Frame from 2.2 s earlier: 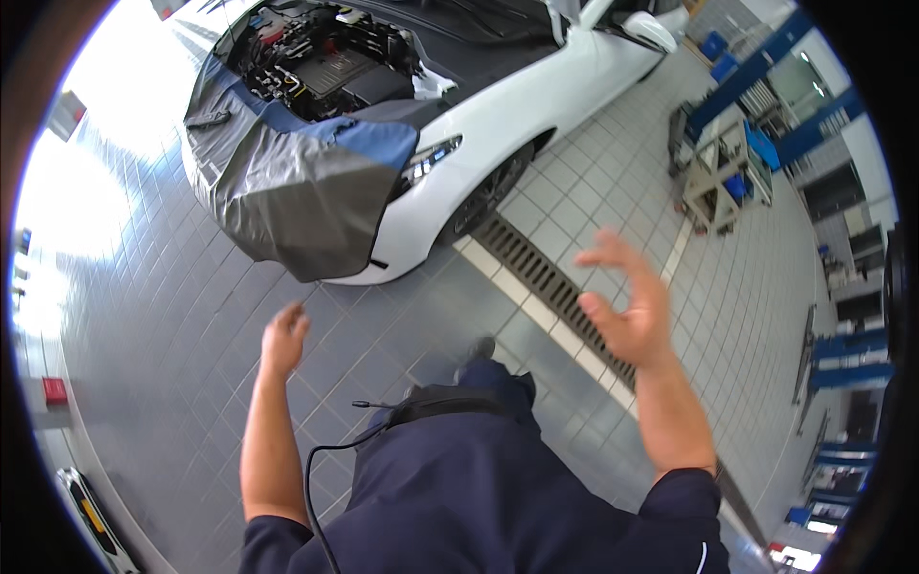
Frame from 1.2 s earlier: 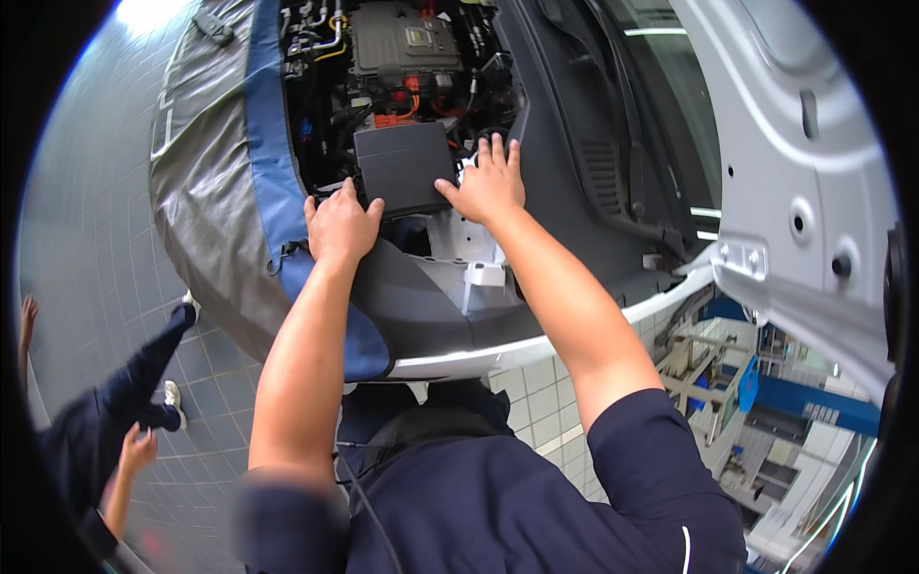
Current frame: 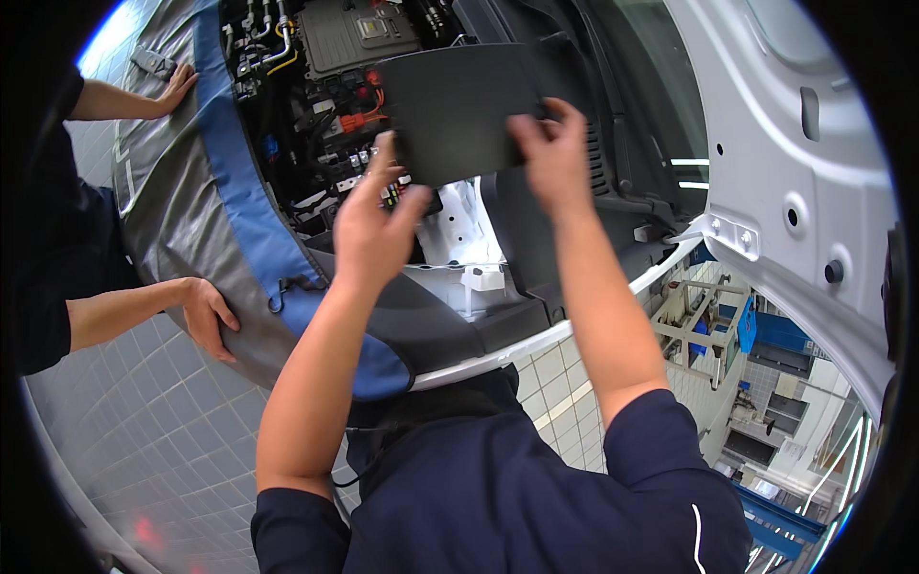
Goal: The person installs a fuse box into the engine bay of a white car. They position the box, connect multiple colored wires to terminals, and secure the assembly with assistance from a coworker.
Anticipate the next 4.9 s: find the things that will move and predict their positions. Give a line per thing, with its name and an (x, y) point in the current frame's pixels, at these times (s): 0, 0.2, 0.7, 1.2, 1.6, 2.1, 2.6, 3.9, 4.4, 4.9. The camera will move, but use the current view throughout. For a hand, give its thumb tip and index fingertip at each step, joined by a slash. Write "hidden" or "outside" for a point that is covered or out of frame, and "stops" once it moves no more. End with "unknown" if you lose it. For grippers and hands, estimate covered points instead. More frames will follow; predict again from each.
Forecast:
black plastic fuse box cover: (459, 112) (577, 132) (600, 171) stops
black cable with colored wire ends: hidden hidden hidden hidden (409, 172) (390, 76) (361, 152) (342, 178) (344, 177) (356, 180)
left hand: (421, 189)/(388, 135) (433, 212)/(431, 183) (332, 134)/(332, 135) (394, 138)/(397, 138) (404, 169)/(410, 171) (369, 61)/(400, 73) (342, 158)/(362, 148) (331, 185)/(335, 179) (334, 186)/(337, 178) (347, 191)/(350, 183)
right hand: (514, 120)/(545, 107) (637, 154)/(624, 142) (629, 194)/(667, 191) (469, 262)/(470, 225) (466, 254)/(469, 227) (463, 256)/(472, 226) (462, 247)/(472, 214) (467, 234)/(475, 220) stops

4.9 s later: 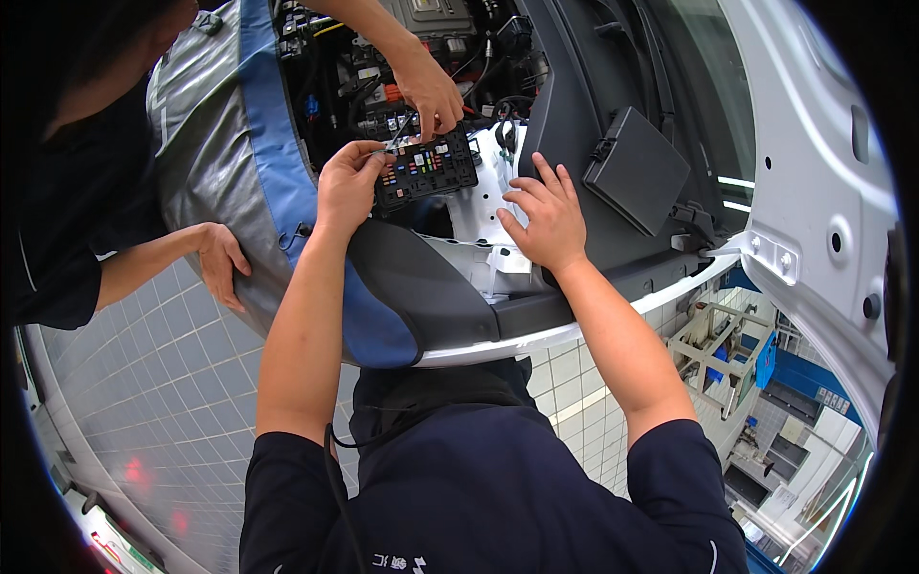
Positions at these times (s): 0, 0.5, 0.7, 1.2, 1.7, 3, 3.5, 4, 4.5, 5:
black cable with colored wire ends: (392, 143) (398, 147) (393, 145) (386, 143) (379, 141) (367, 137) (365, 136) (375, 139) (381, 141) (384, 141)
left hand: (381, 153)/(385, 147) (389, 157)/(390, 151) (383, 153)/(383, 149) (373, 151)/(373, 149) (371, 146)/(371, 147) (359, 142)/(360, 141) (357, 142)/(357, 141) (366, 145)/(364, 145) stops

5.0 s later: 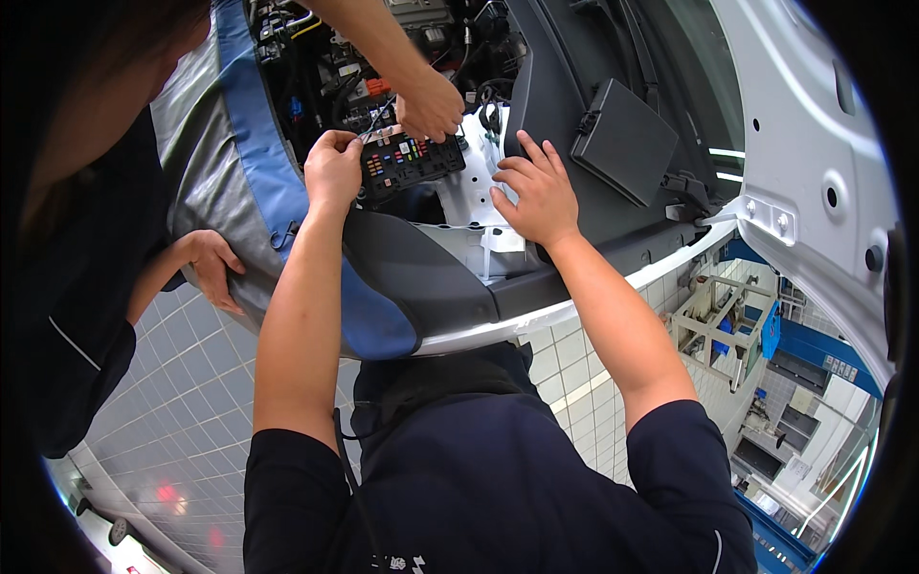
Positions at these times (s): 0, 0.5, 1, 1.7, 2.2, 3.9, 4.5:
left hand: (357, 140)/(354, 140) (361, 141)/(355, 138) (360, 141)/(355, 141) (360, 141)/(355, 142) (362, 141)/(359, 142) (372, 143)/(362, 131) (396, 152)/(397, 150)

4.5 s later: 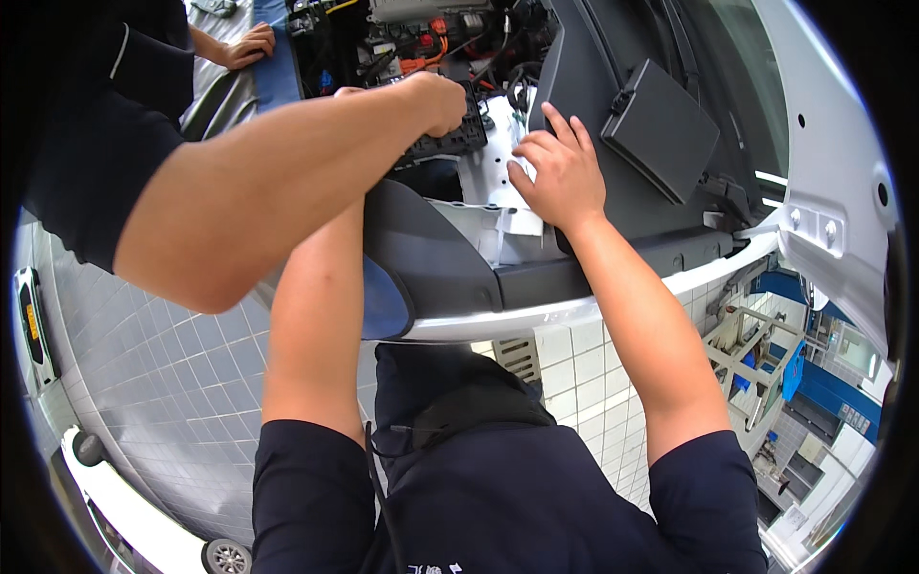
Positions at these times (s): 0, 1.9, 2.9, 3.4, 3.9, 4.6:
left hand: (422, 125)/(424, 125) (377, 96)/(366, 96) (402, 117)/(400, 107) (417, 123)/(420, 118) (405, 109)/(406, 109) (435, 119)/(424, 118)

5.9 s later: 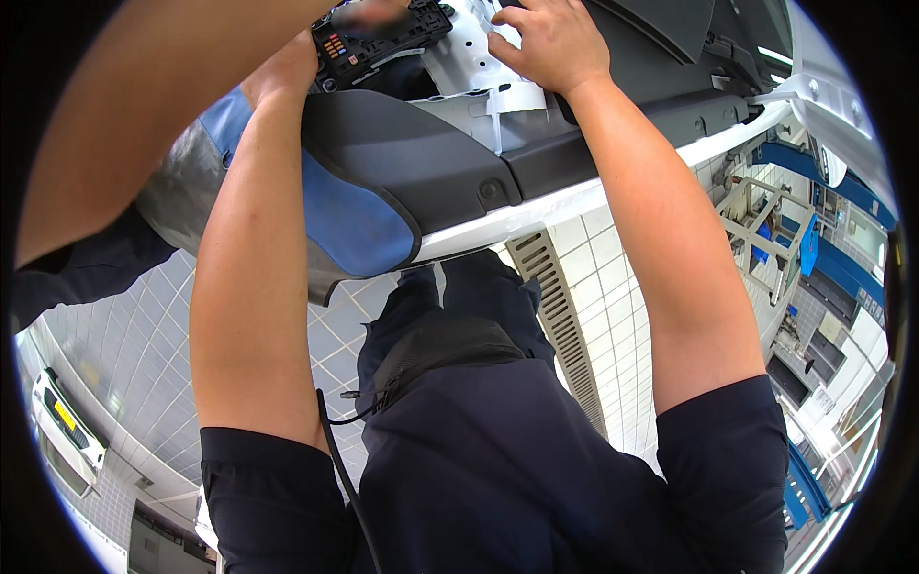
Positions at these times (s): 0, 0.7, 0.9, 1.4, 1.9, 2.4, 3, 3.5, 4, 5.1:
left hand: (300, 18)/(281, 18) (305, 22)/(295, 28) (303, 22)/(296, 26) (301, 21)/(280, 26) (304, 16)/(278, 17) (306, 22)/(292, 27) (305, 20)/(289, 27) (309, 15)/(280, 33) (306, 19)/(293, 26) (306, 26)/(306, 30)

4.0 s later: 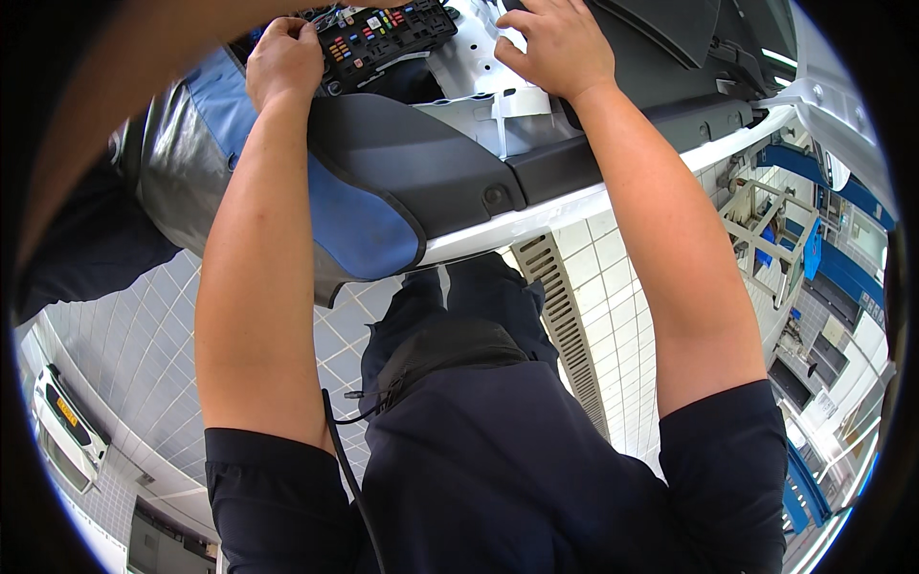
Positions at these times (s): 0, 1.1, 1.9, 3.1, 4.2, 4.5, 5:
black cable with colored wire ends: (322, 20) (327, 17) (329, 9) outside outside outside outside
left hand: (312, 21)/(299, 28) (312, 28)/(311, 32) (311, 26)/(308, 29) (301, 112)/(280, 92) (334, 13)/(308, 1) outside outside
right hand: (506, 46)/(509, 26) (511, 38)/(514, 30) (376, 11)/outside outside outside outside outside

